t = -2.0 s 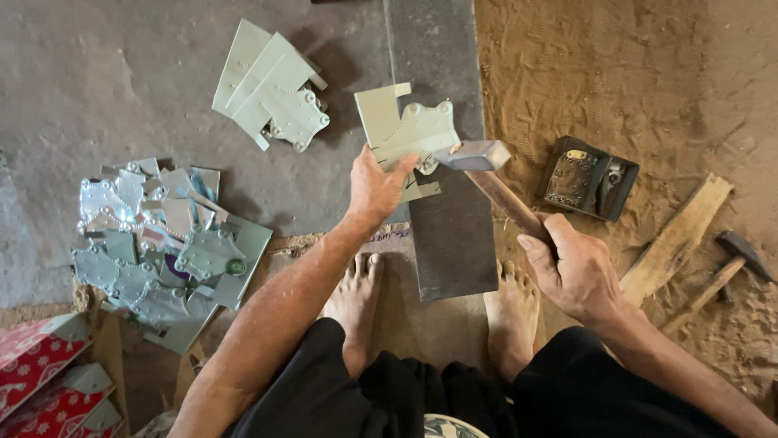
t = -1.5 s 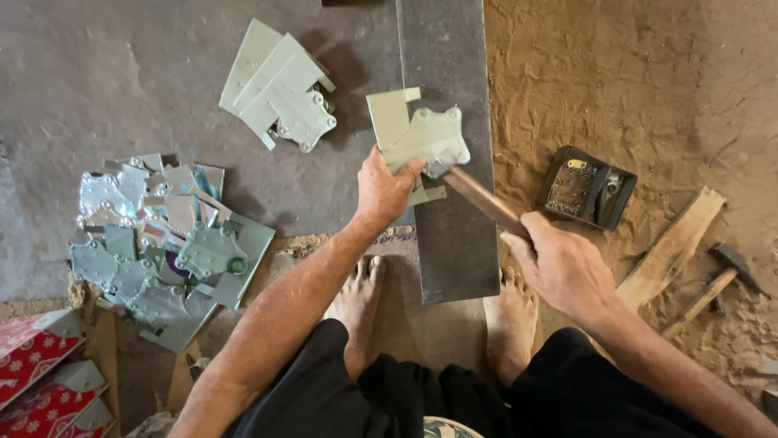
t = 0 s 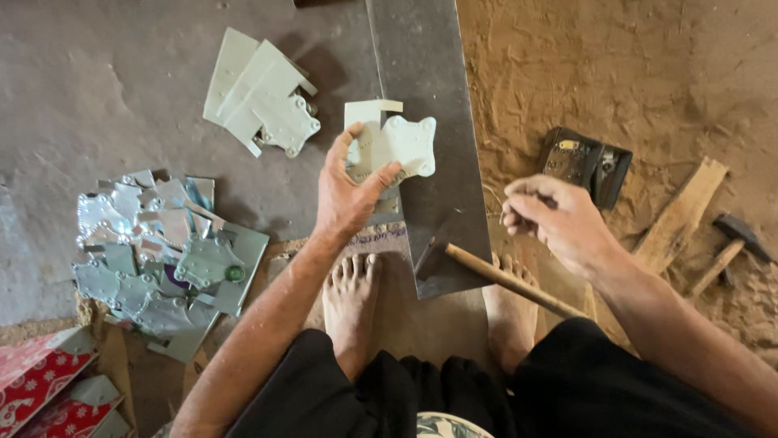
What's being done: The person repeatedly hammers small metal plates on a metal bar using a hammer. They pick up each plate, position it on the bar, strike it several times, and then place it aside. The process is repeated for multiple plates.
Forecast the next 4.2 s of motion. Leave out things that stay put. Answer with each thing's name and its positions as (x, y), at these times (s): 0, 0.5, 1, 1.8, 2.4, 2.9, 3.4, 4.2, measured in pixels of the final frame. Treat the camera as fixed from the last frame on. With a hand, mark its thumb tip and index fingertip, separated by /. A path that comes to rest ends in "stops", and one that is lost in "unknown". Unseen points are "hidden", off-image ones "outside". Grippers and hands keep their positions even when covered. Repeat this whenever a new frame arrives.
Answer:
wooden-handled hammer: (492, 273) (492, 273) (492, 273) (493, 187) (489, 190) (488, 188) (489, 281) (489, 281)
notched metal plate marked 28: (388, 144) (375, 132) (394, 137) (394, 133) (397, 133) (400, 128) (408, 140) (348, 128)
left hand: (396, 166)/(357, 127) (392, 160)/(339, 112) (414, 164)/(365, 105) (413, 171)/(367, 108) (413, 171)/(371, 108) (411, 169)/(377, 100) (396, 153)/(357, 121) (325, 140)/(332, 132)
right hand: (516, 201)/(506, 198) (429, 167)/(447, 159) (488, 260)/(509, 252) (517, 225)/(535, 224) (520, 231)/(522, 246) (511, 221)/(527, 224) (541, 249)/(526, 239) (478, 191)/(474, 193)

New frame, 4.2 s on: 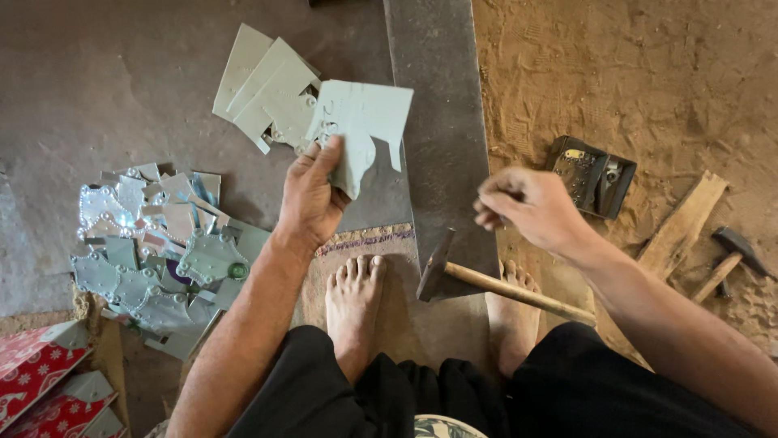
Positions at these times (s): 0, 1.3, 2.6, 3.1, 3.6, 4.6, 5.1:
wooden-handled hammer: (496, 286) (509, 205) (529, 196) (494, 268) (500, 273) (500, 273) (495, 262)
notched metal plate marked 28: (359, 129) (420, 140) (423, 140) (424, 144) (420, 138) (414, 123) (414, 129)
left hand: (336, 141)/(342, 133) (422, 161)/(401, 153) (425, 164)/(403, 152) (424, 167)/(400, 155) (397, 164)/(402, 169) (421, 156)/(412, 157) (421, 164)/(409, 160)
right hand: (486, 197)/(481, 199) (530, 253)/(547, 250) (546, 241)/(552, 247) (510, 283)/(522, 301) (536, 240)/(523, 237) (479, 166)/(469, 163) (510, 290)/(532, 280)

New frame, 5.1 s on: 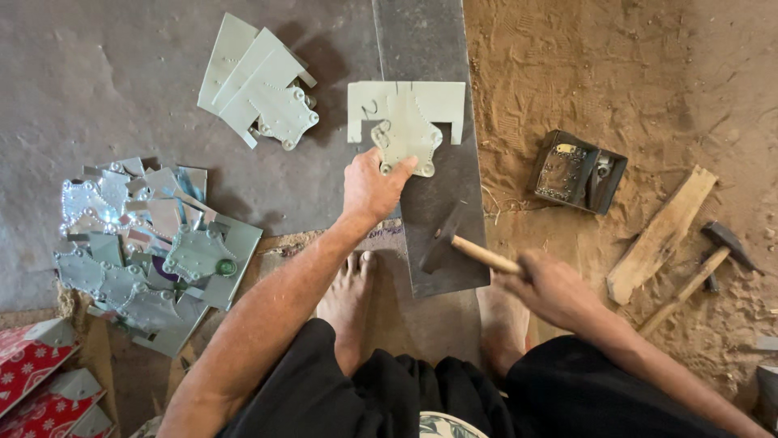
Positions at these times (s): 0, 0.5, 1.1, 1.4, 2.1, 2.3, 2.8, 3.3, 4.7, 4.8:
wooden-handled hammer: (486, 257) (505, 204) (485, 195) (475, 195) (488, 208) (486, 242) (498, 261) (498, 261) (489, 248) (491, 242)
notched metal plate marked 28: (406, 123) (406, 123) (407, 124) (407, 121) (393, 119) (290, 93) (253, 105) stops
plain notched metal plate: (215, 255) (215, 255) (215, 255) (215, 255) (215, 255) (215, 255) (230, 257) (231, 263) (396, 138) (395, 138)
left hand: (413, 159)/(401, 155) (416, 159)/(395, 160) (416, 161)/(398, 157) (415, 161)/(397, 159) (399, 152)/(384, 152) (324, 125)/(326, 153) (257, 280)/(211, 222) (221, 273)/(171, 210) (405, 153)/(398, 139) (405, 154)/(398, 139)
right hand: (501, 284)/(523, 274) (512, 233)/(527, 237) (508, 228)/(527, 228) (503, 230)/(520, 234) (505, 245)/(520, 247) (511, 259)/(519, 263) (541, 226)/(528, 221) (508, 199)/(499, 200) (503, 274)/(528, 269) (511, 268)/(535, 267)

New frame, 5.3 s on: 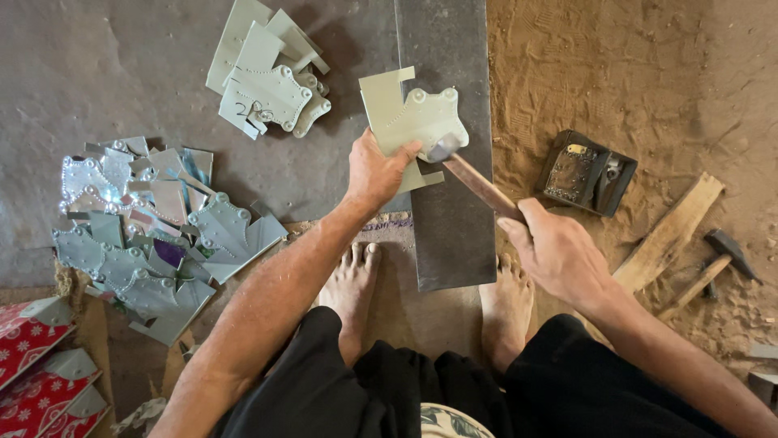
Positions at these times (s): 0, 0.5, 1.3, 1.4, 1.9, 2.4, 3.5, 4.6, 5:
wooden-handled hammer: (481, 187) (484, 184) (584, 195) (574, 229) (506, 258) (506, 258) (502, 240) (514, 185) (519, 180)
plain notched metal plate: (411, 125) (412, 125) (412, 126) (411, 126) (387, 122) (400, 124) (408, 123) (416, 122) (417, 123)
left hand: (416, 143)/(402, 131) (415, 144)/(401, 131) (414, 144)/(401, 130) (414, 146)/(400, 132) (378, 145)/(341, 93) (415, 159)/(373, 97) (422, 159)/(383, 91) (423, 162)/(390, 89) (423, 163)/(392, 91)
right hand: (509, 225)/(522, 226) (507, 221)/(523, 217) (528, 212)/(539, 217) (496, 216)/(517, 219) (531, 238)/(520, 229) (516, 172)/(508, 176) (514, 270)/(535, 264) (525, 223)/(539, 225) (532, 220)/(541, 220)

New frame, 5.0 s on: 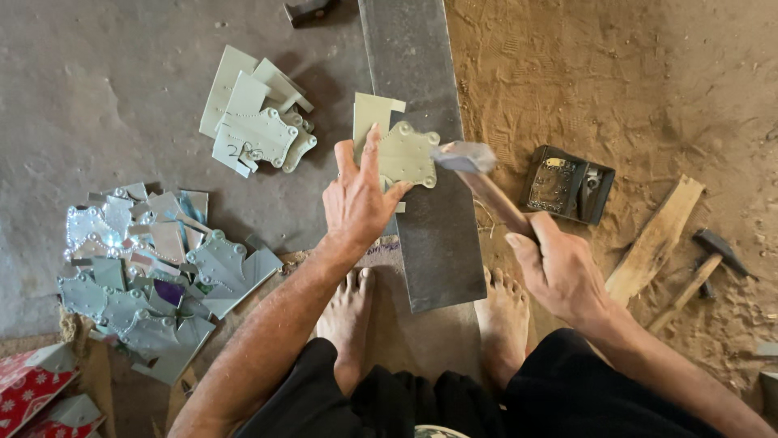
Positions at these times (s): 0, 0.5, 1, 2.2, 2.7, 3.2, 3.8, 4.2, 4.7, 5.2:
wooden-handled hammer: (494, 198) (503, 202) (485, 258) (478, 292) (471, 291) (495, 210) (474, 213) (558, 212) (478, 280) (489, 276)
plain notched metal plate: (394, 152) (395, 151) (410, 141) (373, 135) (405, 154) (405, 155) (408, 155) (407, 154) (407, 156) (398, 134)
left hand: (407, 187)/(371, 123) (407, 188)/(370, 124) (385, 175)/(416, 129) (353, 146)/(361, 147) (400, 168)/(390, 162) (403, 168)/(390, 159) (405, 169)/(389, 159) (408, 170)/(390, 162) (391, 166)/(373, 171) (390, 158)/(393, 171)
right hand: (512, 234)/(522, 233) (521, 241)/(533, 255) (493, 285)/(505, 295) (420, 190)/(431, 183) (475, 303)/(497, 282) (514, 249)/(530, 253) (503, 248)/(519, 246) (543, 252)/(545, 248) (507, 286)/(509, 295) (502, 211)/(492, 212)

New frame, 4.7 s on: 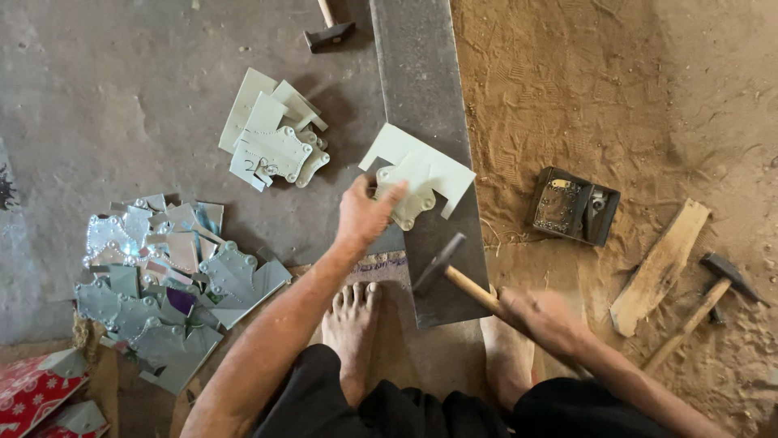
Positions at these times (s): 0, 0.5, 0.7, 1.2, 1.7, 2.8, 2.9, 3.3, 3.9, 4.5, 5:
wooden-handled hammer: (484, 298) (495, 294) (495, 294) (495, 294) (490, 273) (505, 219) (539, 213) (491, 254) (480, 290) stops
plain notched metal plate: (416, 175) (408, 153) (408, 147) (414, 154) (413, 161) (417, 156) (416, 157) (399, 156) (260, 135) stops
left hand: (400, 184)/(382, 188) (400, 176)/(402, 188) (402, 161)/(404, 176) (417, 182)/(413, 190) (416, 194)/(401, 195) (419, 192)/(401, 192) (420, 193)/(400, 194) (391, 190)/(388, 200) (304, 207)/(300, 211) (260, 313)/(239, 264) (241, 302)/(222, 271)
right hand: (512, 305)/(515, 315) (508, 230)/(498, 231) (465, 215)/(466, 216) (468, 229)/(482, 221) (510, 295)/(531, 297) (524, 263)/(529, 272) (548, 250)/(553, 259) (498, 286)/(512, 300) (546, 218)/(539, 205) (343, 288)/(354, 289) (377, 283)/(381, 286)

